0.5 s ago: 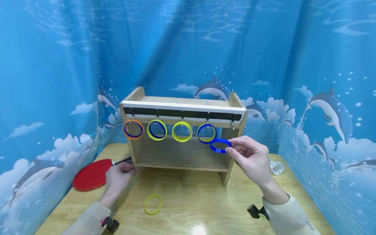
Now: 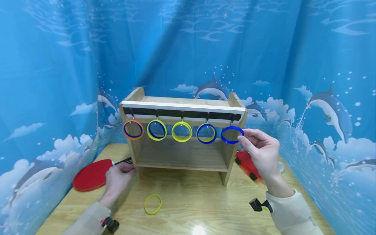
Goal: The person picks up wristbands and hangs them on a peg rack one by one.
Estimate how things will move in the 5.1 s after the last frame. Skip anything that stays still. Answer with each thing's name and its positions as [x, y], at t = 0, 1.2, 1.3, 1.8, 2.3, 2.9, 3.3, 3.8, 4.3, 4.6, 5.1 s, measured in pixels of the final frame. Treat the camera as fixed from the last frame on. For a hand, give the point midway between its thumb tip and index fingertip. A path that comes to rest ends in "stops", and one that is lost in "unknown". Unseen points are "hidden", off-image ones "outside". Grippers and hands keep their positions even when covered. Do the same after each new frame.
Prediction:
right hand: [240, 136] [237, 140] [236, 140] [235, 140] [237, 140] [217, 161] [177, 193] [157, 211] [156, 212] [155, 213] [156, 206]

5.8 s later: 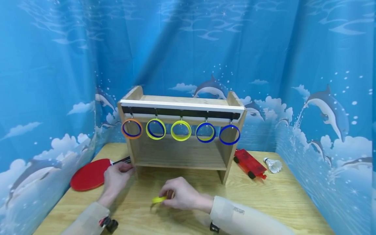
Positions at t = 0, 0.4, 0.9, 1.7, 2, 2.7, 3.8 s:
yellow wristband: [159, 200] [163, 195] [174, 185] [206, 160] [221, 148] [233, 133] [228, 134]
right hand: [160, 202] [163, 197] [174, 185] [210, 158] [229, 146] [241, 129] [236, 137]

